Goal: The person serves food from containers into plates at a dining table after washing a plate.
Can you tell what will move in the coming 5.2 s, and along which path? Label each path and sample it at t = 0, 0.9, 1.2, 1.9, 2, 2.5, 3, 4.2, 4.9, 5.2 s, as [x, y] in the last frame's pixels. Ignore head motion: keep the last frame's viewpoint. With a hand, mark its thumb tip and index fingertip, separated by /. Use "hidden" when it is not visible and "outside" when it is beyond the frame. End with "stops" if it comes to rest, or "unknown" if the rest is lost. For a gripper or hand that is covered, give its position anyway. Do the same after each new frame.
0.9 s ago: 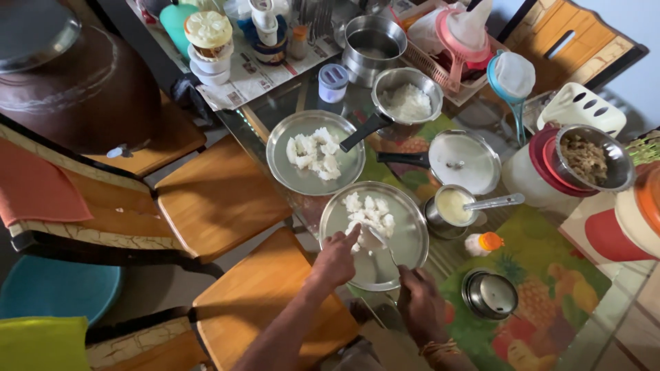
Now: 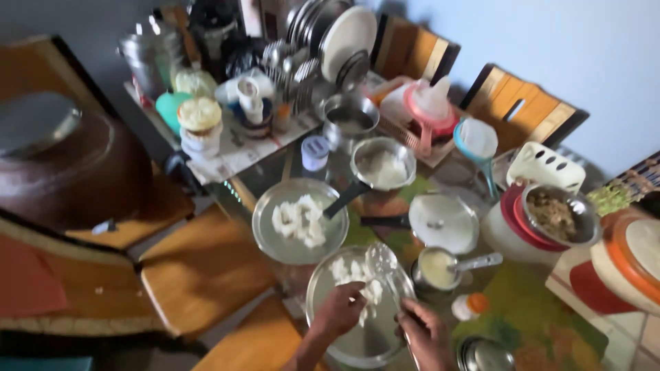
steel serving spoon: [392, 283] [376, 164] [372, 166] [385, 182] stops
pressure cooker lid with black handle: [442, 223] [442, 223] [442, 223] [446, 219] [446, 219] [446, 197] [457, 174] [380, 156] [375, 159] [376, 165]
left hand: [364, 299]/[364, 284] [364, 195]/[372, 187] [366, 185]/[366, 185] [388, 226]/[385, 210] [388, 228]/[386, 216] [389, 233]/[388, 220] [403, 226]/[401, 210] [338, 204]/[338, 197] [337, 204]/[334, 195] [339, 242]/[337, 227]
right hand: [400, 317]/[399, 303] [367, 183]/[364, 179] [377, 191]/[373, 194] [391, 216]/[389, 221] [389, 217]/[389, 222] [397, 215]/[398, 218] [405, 206]/[404, 210] [341, 186]/[343, 191] [352, 197]/[350, 202] [349, 233]/[343, 238]

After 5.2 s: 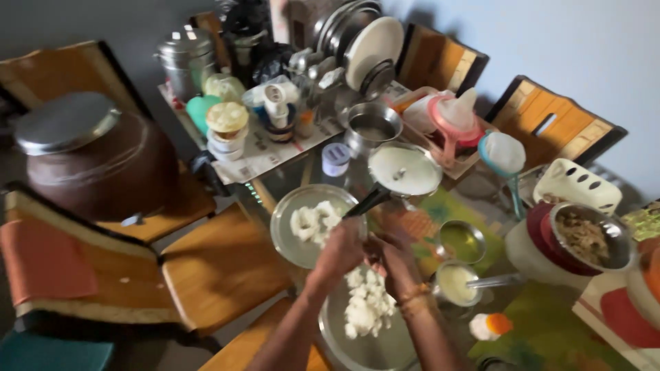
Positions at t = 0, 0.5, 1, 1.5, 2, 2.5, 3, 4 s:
pressure cooker lid with black handle: [403, 169] [403, 169] [395, 169] [405, 169] [418, 160] [420, 158] [418, 170] [418, 170]
steel pressure cooker pot: [401, 183] [401, 183] [396, 181] [403, 187] [411, 177] [414, 175] [413, 186] [413, 186]
steel plate with rice: [371, 314] [371, 314] [371, 314] [371, 314] [371, 314] [371, 314] [368, 309] [387, 322]
left hand: [365, 245]/[363, 230] [343, 301]/[342, 290] [329, 271]/[329, 253] [356, 245]/[354, 235] [375, 241]/[369, 241] [385, 270]/[384, 262] [324, 287]/[327, 284] [333, 333]/[339, 317]
right hand: [375, 237]/[368, 242] [363, 289]/[359, 290] [355, 213]/[348, 214] [393, 228]/[385, 231] [439, 226]/[431, 225] [464, 207]/[456, 214] [486, 210]/[488, 215] [429, 361]/[431, 348]

